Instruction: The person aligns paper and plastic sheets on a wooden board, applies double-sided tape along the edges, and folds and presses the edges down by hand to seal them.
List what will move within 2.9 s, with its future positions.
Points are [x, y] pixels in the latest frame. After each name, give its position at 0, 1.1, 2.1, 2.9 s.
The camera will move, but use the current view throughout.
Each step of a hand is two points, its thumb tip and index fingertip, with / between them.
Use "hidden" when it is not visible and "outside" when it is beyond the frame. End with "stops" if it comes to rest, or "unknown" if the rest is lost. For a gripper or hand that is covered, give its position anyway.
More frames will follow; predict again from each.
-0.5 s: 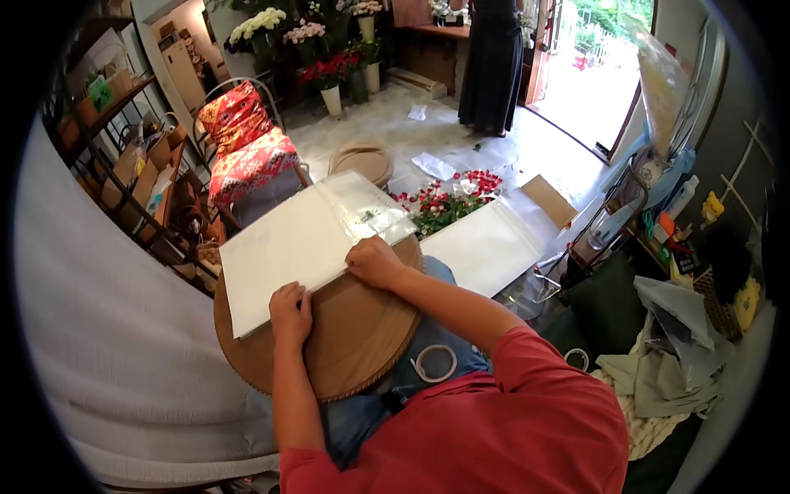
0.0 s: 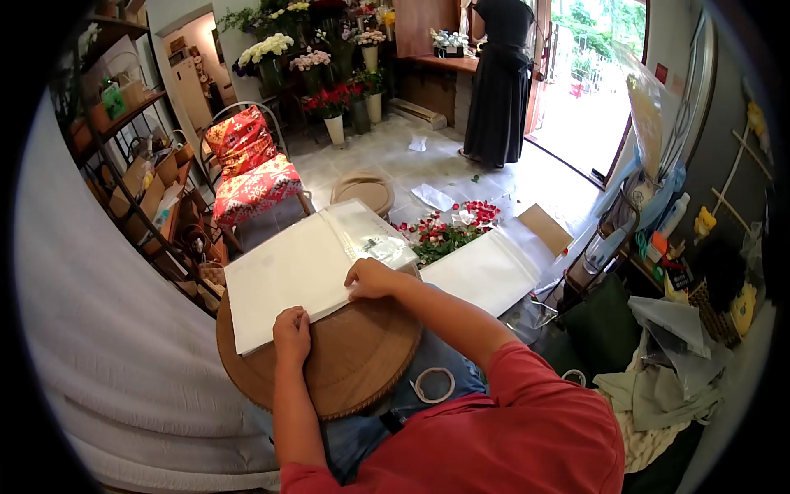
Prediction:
white paper sheet with clear plastic edge: [309, 272] [306, 277] [311, 309] [299, 310]
roll of white double-sided tape: [433, 385] [433, 385] [434, 383] [397, 386]
left hand: [304, 314]/[302, 312] [296, 310]/[296, 305] [371, 377]/[356, 346] [383, 392]/[381, 388]
right hand: [352, 297]/[350, 285] [323, 336]/[316, 308] [429, 405]/[433, 396] [406, 390]/[408, 393]

